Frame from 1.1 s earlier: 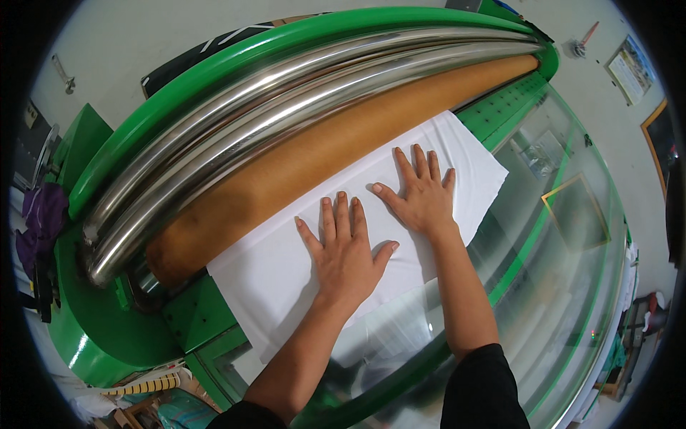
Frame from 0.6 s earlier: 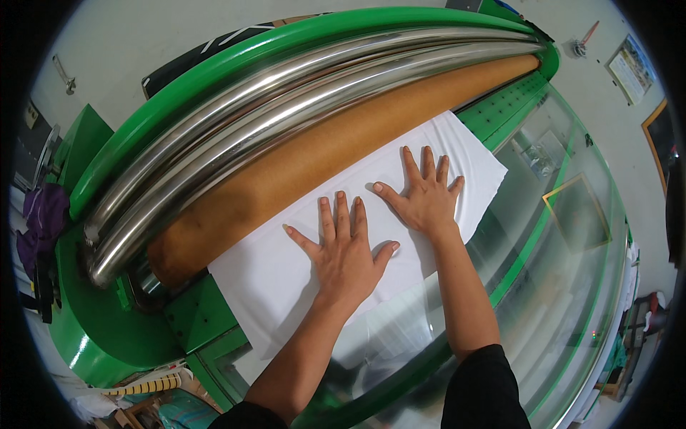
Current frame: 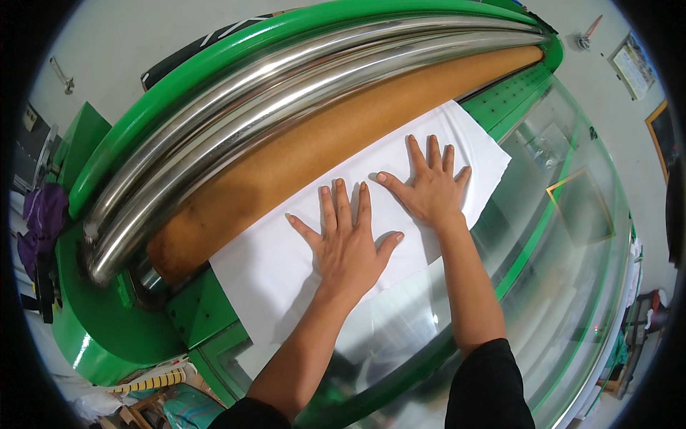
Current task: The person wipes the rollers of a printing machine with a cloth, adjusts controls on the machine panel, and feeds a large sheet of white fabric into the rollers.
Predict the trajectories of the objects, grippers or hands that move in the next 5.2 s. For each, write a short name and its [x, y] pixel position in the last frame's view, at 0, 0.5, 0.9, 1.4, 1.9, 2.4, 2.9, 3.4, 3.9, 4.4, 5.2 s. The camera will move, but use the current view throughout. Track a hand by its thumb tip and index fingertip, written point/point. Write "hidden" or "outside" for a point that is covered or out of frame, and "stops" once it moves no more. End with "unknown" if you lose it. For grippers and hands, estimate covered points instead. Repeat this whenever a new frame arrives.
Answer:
white fabric sheet: [367, 217] [367, 214] [366, 213] [365, 213] [364, 210] [363, 207] [362, 205] [362, 203] [357, 200] [369, 199] [366, 198]
right hand: [376, 179]/[414, 139] [376, 179]/[414, 140] [377, 178]/[414, 140] [379, 176]/[415, 138] [379, 176]/[415, 138] [381, 175]/[422, 137] [380, 174]/[432, 133] [382, 172]/[426, 134] [382, 174]/[419, 138] stops

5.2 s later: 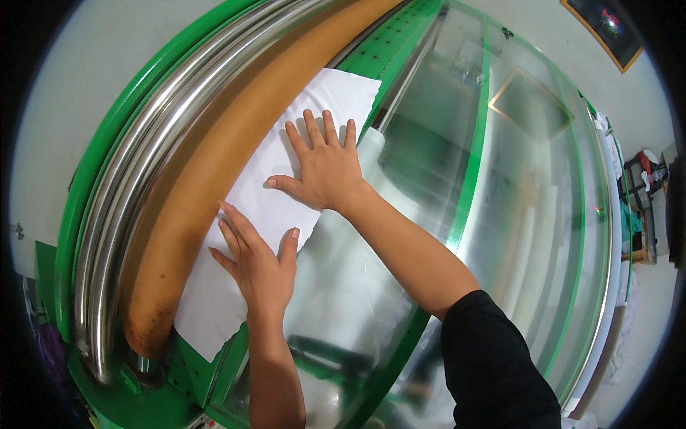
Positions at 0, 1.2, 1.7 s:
white fabric sheet: [270, 206] [261, 208] [252, 217]
right hand: [272, 180]/[294, 119] [271, 172]/[301, 98] [280, 187]/[297, 129]

